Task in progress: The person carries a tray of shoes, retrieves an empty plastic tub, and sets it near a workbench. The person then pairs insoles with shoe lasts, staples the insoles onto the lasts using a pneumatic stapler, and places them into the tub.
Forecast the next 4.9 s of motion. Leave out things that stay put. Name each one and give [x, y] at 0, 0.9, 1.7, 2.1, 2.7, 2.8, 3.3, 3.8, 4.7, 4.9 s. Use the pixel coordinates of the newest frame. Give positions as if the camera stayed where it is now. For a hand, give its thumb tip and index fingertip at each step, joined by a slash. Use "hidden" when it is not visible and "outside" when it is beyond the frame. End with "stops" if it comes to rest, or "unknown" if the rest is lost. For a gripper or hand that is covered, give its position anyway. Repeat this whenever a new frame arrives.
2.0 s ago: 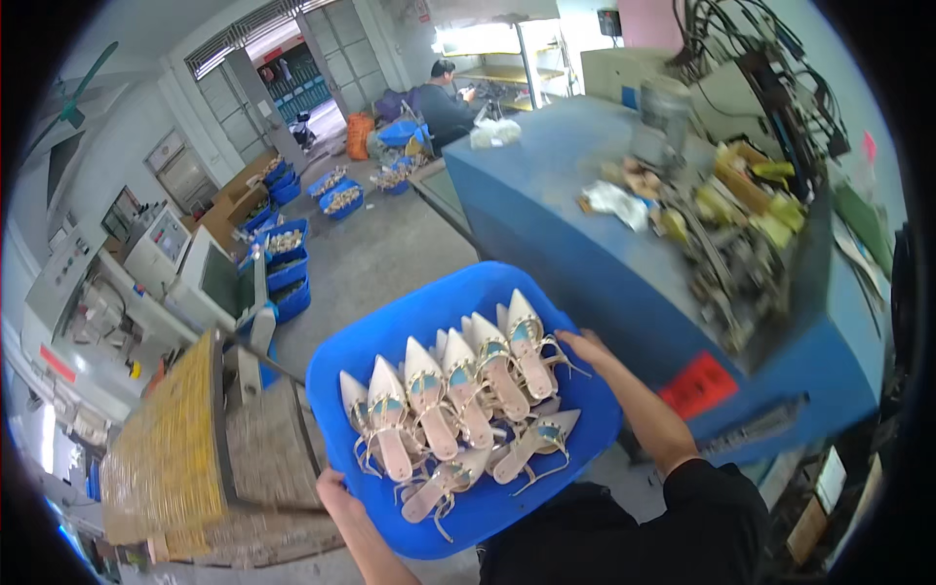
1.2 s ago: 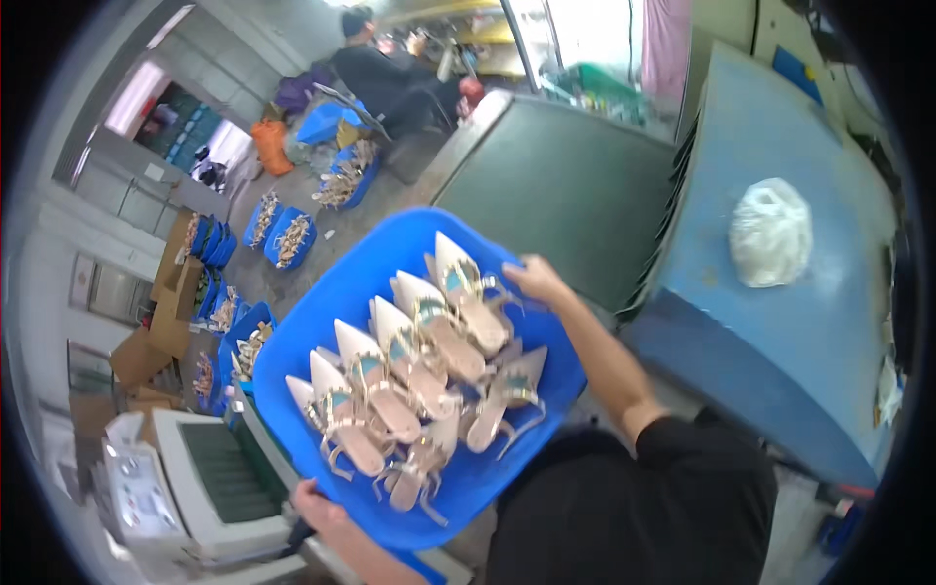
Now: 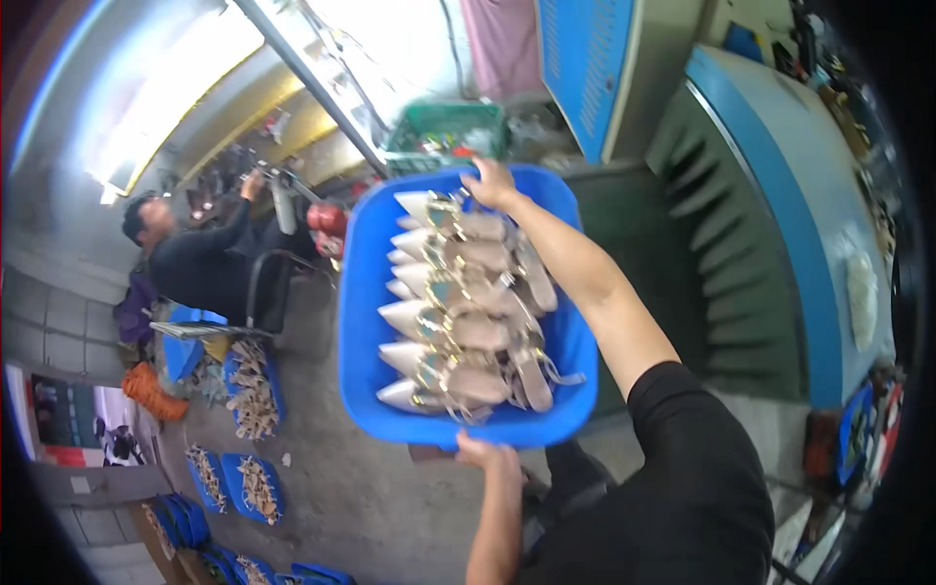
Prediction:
blue tub of white shoes: [468, 307] [550, 318] hidden hidden hidden hidden hidden hidden hidden hidden
left hand: [461, 425]/[468, 420] [548, 438]/[538, 439] [835, 339]/[833, 337] [852, 327]/[852, 327] [879, 282]/[876, 280] [886, 281]/[883, 280] [899, 271]/[897, 271] unknown
right hand: [461, 174]/[474, 157] [735, 512]/[732, 514] [797, 464]/[792, 468] [862, 405]/[857, 411] [886, 345]/[883, 346] [896, 326]/[893, 327] unknown

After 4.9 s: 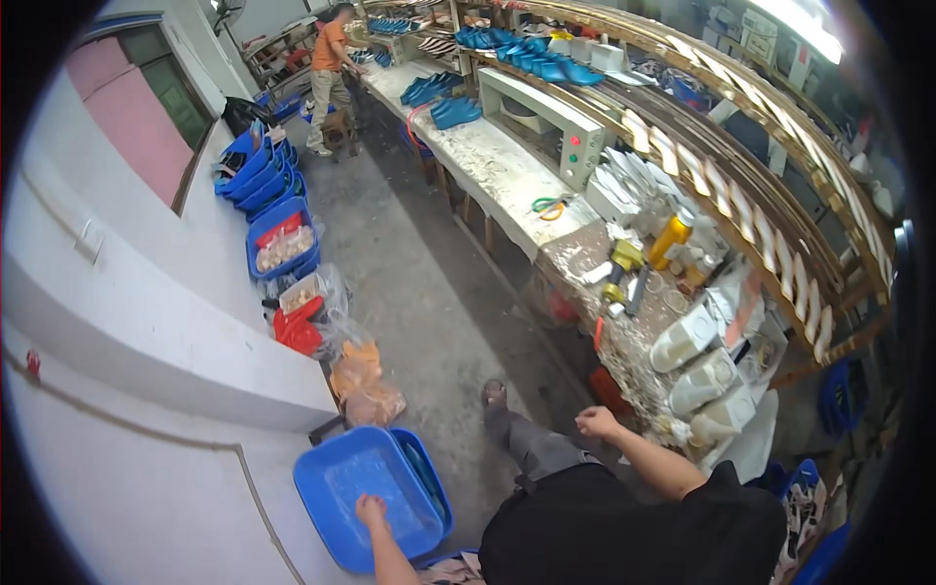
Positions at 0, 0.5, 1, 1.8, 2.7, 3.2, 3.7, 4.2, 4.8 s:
blue plastic tub: hidden hidden [398, 115] [398, 115] [394, 111] [346, 104] [307, 111] [307, 102] [320, 112]
left hand: [372, 494]/[366, 490] [403, 410]/[405, 411] [302, 217]/[303, 217] [296, 182]/[298, 186] [290, 154]/[289, 160] [280, 140]/[280, 145] [259, 124]/[262, 131] [274, 105]/[278, 109] [286, 107]/[290, 106]
right hand: [571, 419]/[572, 418] [490, 276]/[495, 282] [414, 188]/[420, 193] [370, 108]/[373, 111] [407, 103]/[408, 105] [348, 111]/[349, 112] [321, 116]/[323, 117] [310, 121]/[314, 122] [313, 123]/[314, 124]

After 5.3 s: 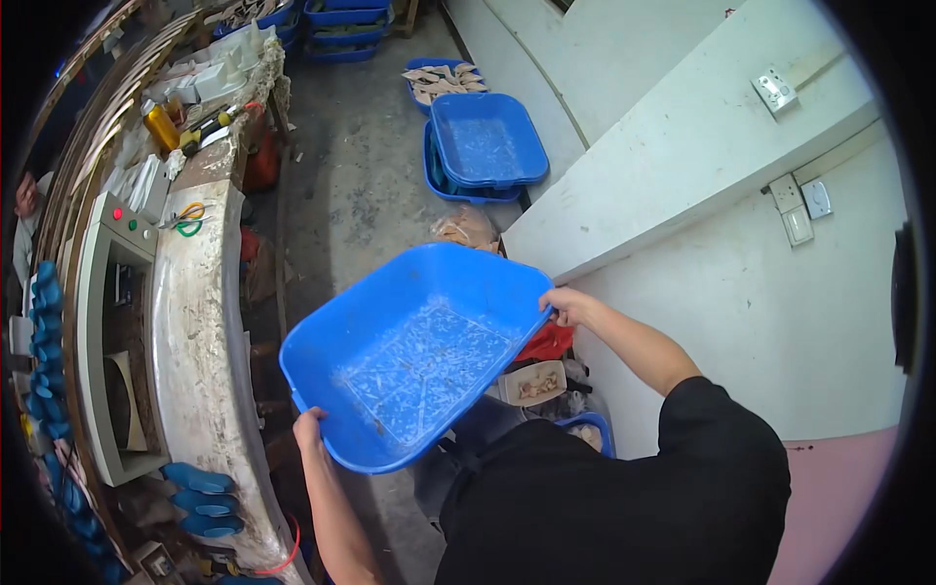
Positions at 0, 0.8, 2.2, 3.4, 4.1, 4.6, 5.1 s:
blue plastic tub: [417, 358] [372, 199] [617, 97] stops
blue plastic tub: hidden hidden hidden [208, 231] [237, 321] [372, 221] [353, 137]
left hand: [319, 405]/[321, 400] [298, 293]/[291, 283] [379, 403]/[371, 407] [513, 350]/[514, 351] [397, 464]/[394, 453] [347, 429]/[326, 429] [308, 252]/[292, 252]
right hand: [541, 306]/[545, 303] [495, 202]/[496, 206] [441, 139]/[436, 157] [250, 201]/[251, 204] [308, 267]/[309, 277] [475, 118]/[472, 130] [483, 79]/[478, 82]

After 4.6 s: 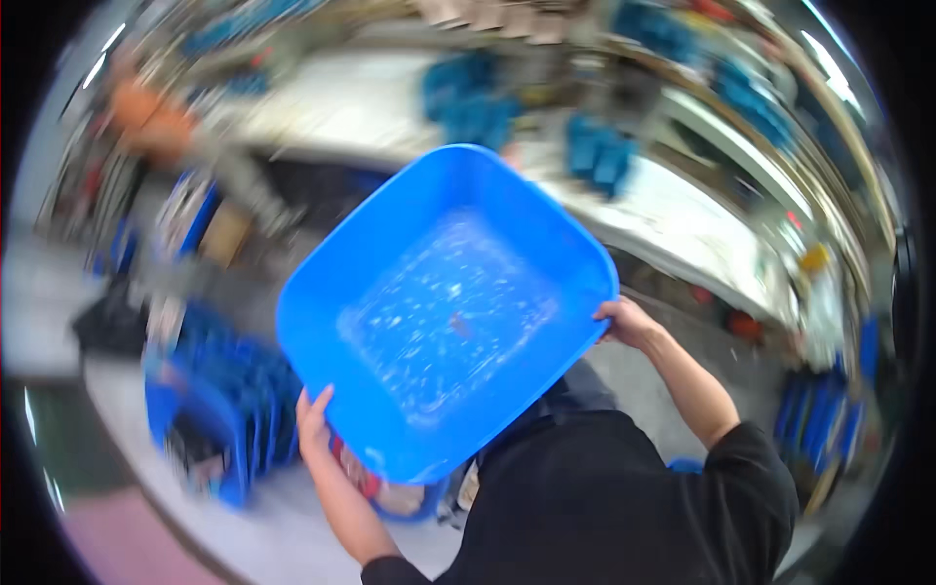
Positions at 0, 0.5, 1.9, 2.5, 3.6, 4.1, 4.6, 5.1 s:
blue plastic tub: [446, 314] [512, 229] [492, 183] stops
teal shoe last: hidden [297, 95] [287, 81] [237, 195] [208, 284] [203, 307] [211, 307] [201, 339]
pale pink insole: hidden [277, 1] [277, 1] [277, 1] [208, 292] [201, 304] [194, 303] [190, 333]
left hand: [329, 390]/[322, 376] [409, 278]/[403, 263] [268, 216]/[269, 207] [204, 186]/[213, 177] [191, 283]/[197, 276] [180, 290]/[187, 288] [198, 299]/[200, 299] [193, 327]/[197, 326]
right hand: [589, 305]/[581, 309] [648, 264]/[645, 260] [286, 96]/[297, 74] [281, 163]/[288, 162] [232, 327]/[232, 288] [230, 339]/[229, 299] [253, 283]/[269, 262] [287, 249]/[299, 235]

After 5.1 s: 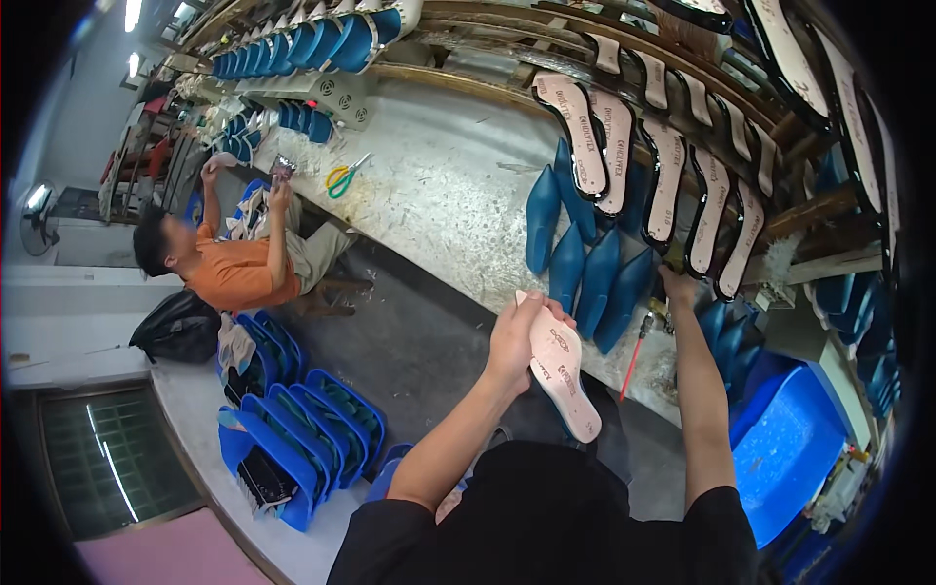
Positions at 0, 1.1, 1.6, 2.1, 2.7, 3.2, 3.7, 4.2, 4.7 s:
teal shoe last: [553, 374] [579, 366] [702, 403] [791, 438] stops
pale pink insole: [559, 366] [608, 360] [735, 394] [807, 435] [802, 443] stops
teal shoe last: [837, 258] [837, 258] [837, 258] [843, 261] [838, 323] [710, 384] [709, 410] [705, 434] [661, 393]
pale pink insole: hidden hidden hidden hidden hidden hidden [745, 402] [730, 449] [681, 392]
left hand: [526, 296]/[539, 309] [587, 287]/[590, 296] [727, 328]/[727, 338] [858, 286]/[866, 258] [849, 353]/[843, 326] [702, 428]/[718, 399] [710, 450]/[723, 392] [762, 405]/[765, 408] [683, 323]/[689, 338]
right hand: [652, 268]/[669, 266] [653, 308]/[686, 296] [709, 441]/[724, 415] [795, 446]/[795, 442] unknown

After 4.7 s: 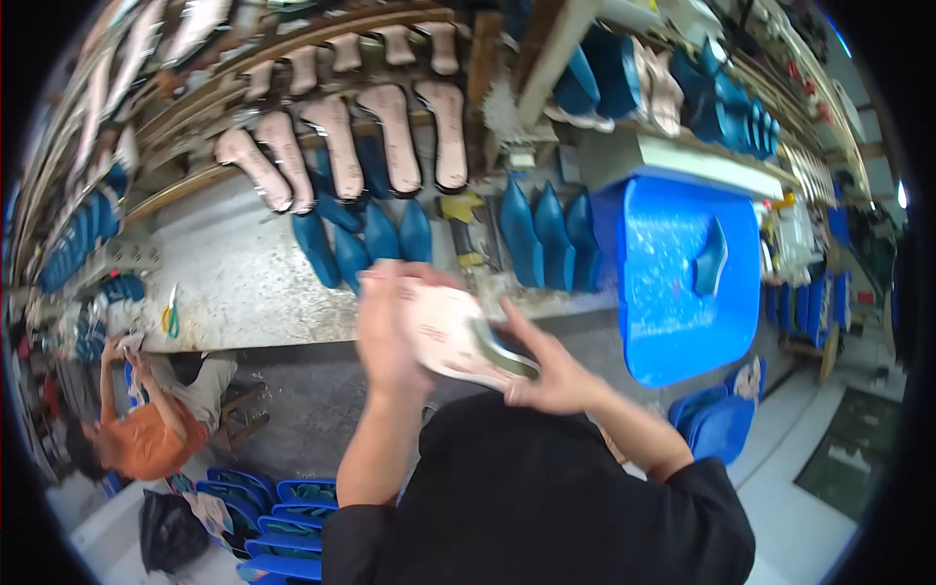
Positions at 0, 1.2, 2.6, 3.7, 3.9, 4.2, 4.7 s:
yellow pneumatic stapler: [464, 222] [444, 323] [464, 229] stops
teal shoe last: [446, 339] [382, 345] [693, 252] [690, 267] stops
pale pink insole: [450, 333] [374, 329] [711, 246] [703, 261] stops
teal shoe last: [611, 73] [611, 73] [613, 58] [522, 330] [486, 326] [545, 312] [497, 353]
pale pink insole: hidden hidden hidden outside hidden [755, 152] [507, 335]
left hand: [384, 272]/[407, 280] [342, 283]/[353, 288] [615, 44]/[594, 20] [471, 272]/[456, 235] [420, 266]/[402, 226] [501, 212]/[505, 191] [455, 283]/[483, 288]
right hand: [500, 375]/[511, 290] [440, 338]/[430, 323] [704, 264]/[709, 260] [785, 24]/[792, 23] unknown

